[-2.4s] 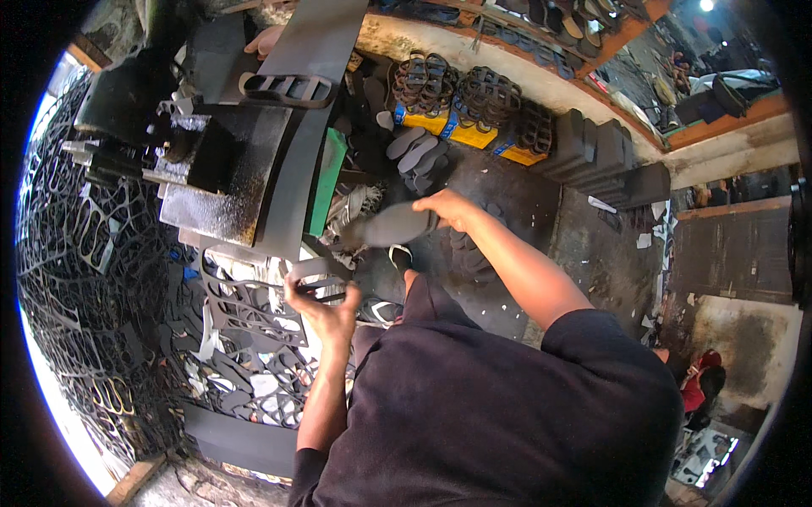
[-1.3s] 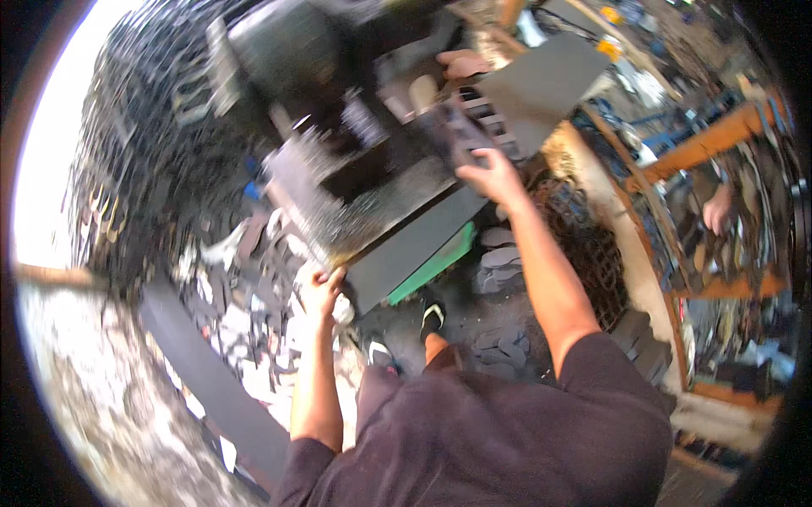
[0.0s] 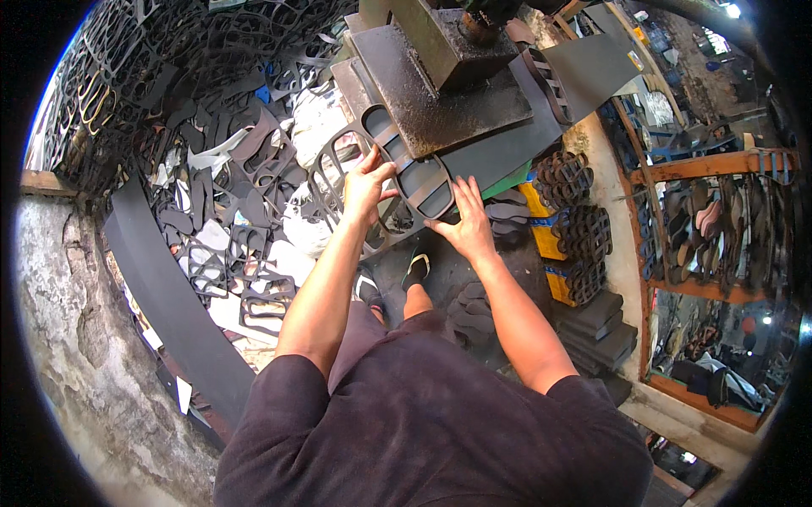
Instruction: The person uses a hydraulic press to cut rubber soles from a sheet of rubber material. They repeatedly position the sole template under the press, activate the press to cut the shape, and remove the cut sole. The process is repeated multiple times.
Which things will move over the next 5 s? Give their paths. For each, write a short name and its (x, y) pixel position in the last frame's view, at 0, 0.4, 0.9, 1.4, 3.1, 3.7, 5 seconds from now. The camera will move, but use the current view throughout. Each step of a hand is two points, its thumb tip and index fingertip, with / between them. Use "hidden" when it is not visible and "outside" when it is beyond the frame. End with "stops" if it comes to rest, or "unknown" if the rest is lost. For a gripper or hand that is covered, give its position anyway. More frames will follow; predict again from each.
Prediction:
metal sole cutting die with crossbars: (409, 165) (410, 164) (451, 150) hidden (366, 156) (319, 176) (322, 156)
long dark rubber sheet: (514, 150) (515, 140) (530, 86) (574, 75) (574, 75) (514, 130) (510, 131)
cut black rubber sole: hidden hidden hidden hidden (387, 150) hidden (368, 163)
left hand: (391, 164)/(374, 147) (397, 165)/(379, 146) (347, 155)/(340, 149) (579, 4)/outside (380, 151)/(349, 145) (320, 189)/(297, 158) (307, 122)/(302, 133)
right hand: (431, 223)/(454, 184) (442, 219)/(462, 180) (467, 165)/(485, 140) (547, 112)/(566, 99) (671, 84)/(667, 46) (444, 191)/(451, 149) (366, 196)/(367, 190)

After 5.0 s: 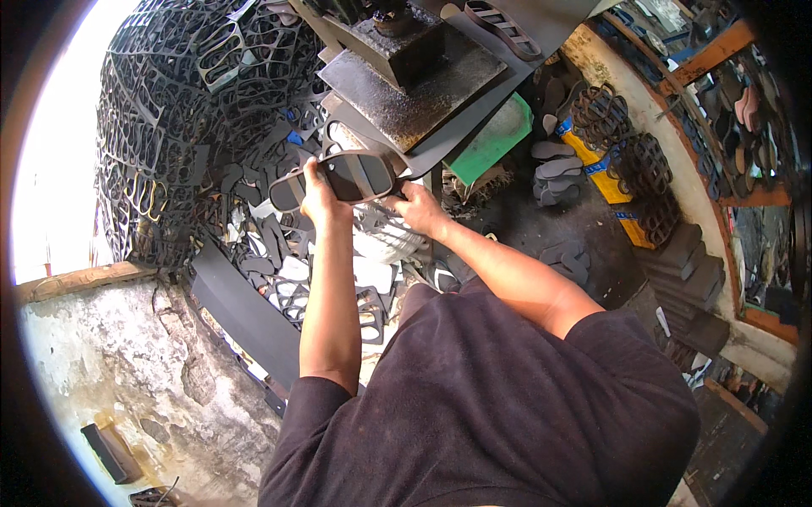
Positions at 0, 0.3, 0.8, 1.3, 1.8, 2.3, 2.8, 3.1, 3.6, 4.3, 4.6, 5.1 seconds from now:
metal sole cutting die with crossbars: (502, 30) (502, 30) (502, 30) (502, 30) (502, 30) (502, 30) (502, 30) (502, 30) (477, 56) (389, 157) (398, 162) (401, 162)
metal sole cutting die with crossbars: (332, 180) (352, 139) (502, 198) (528, 266) (422, 225) (478, 172) (548, 57) (524, 22) (529, 28) stops
long dark rubber sheet: (497, 91) (505, 89) (523, 72) (523, 72) (523, 72) (523, 72) (508, 67) (509, 73) (480, 125) (486, 119) (483, 119) (490, 112)
cut black rubber sole: (337, 179) (347, 135) (482, 219) (557, 275) (581, 290) (609, 288) hidden hidden hidden hidden hidden hidden
left hand: (313, 158)/(316, 166) (379, 151)/(329, 126) (507, 238)/(509, 187) (503, 274)/(545, 238) (434, 220)/(419, 179) (467, 160)/(430, 141) (425, 172)/(392, 170) (401, 188)/(378, 181) (389, 190)/(384, 188) (376, 169)/(378, 167) (377, 167)/(371, 163) (380, 171)/(370, 163)
right hand: (386, 199)/(388, 193) (416, 225)/(427, 205) (506, 203)/(526, 190) (545, 247)/(536, 246) (560, 301)/(553, 304) (481, 229)/(523, 177) (543, 91)/(581, 76) (527, 40)/(549, 26) (495, 114)/(501, 103) (410, 195)/(415, 168) (440, 207)/(440, 169) (445, 205)/(443, 170)

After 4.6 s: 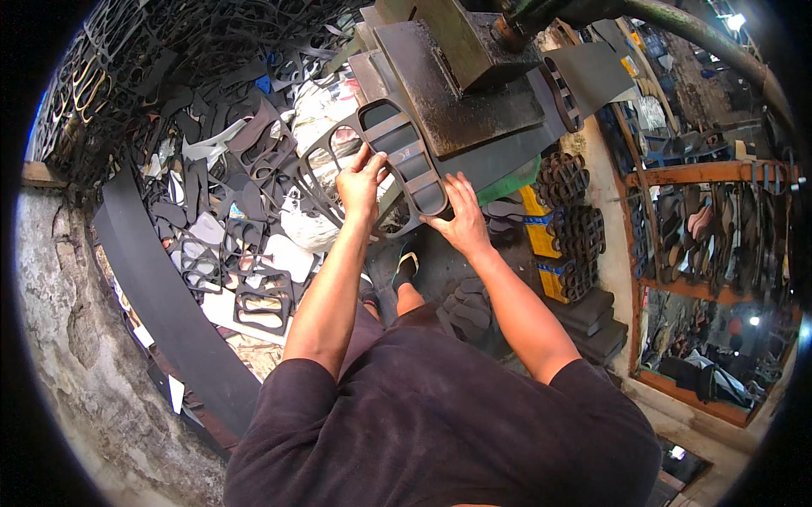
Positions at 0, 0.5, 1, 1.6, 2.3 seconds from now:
metal sole cutting die with crossbars: (403, 157) (405, 158) (446, 158) hidden hidden
long dark rubber sheet: (510, 155) (517, 151) (549, 104) (551, 80) (638, 129)
left hand: (382, 153)/(368, 145) (385, 158)/(367, 144) (351, 157)/(349, 165) (356, 100)/(341, 92) (738, 122)/(737, 108)
right hand: (426, 218)/(444, 181) (432, 218)/(444, 183) (474, 180)/(485, 152) (476, 140)/(489, 131) (751, 158)/(756, 161)

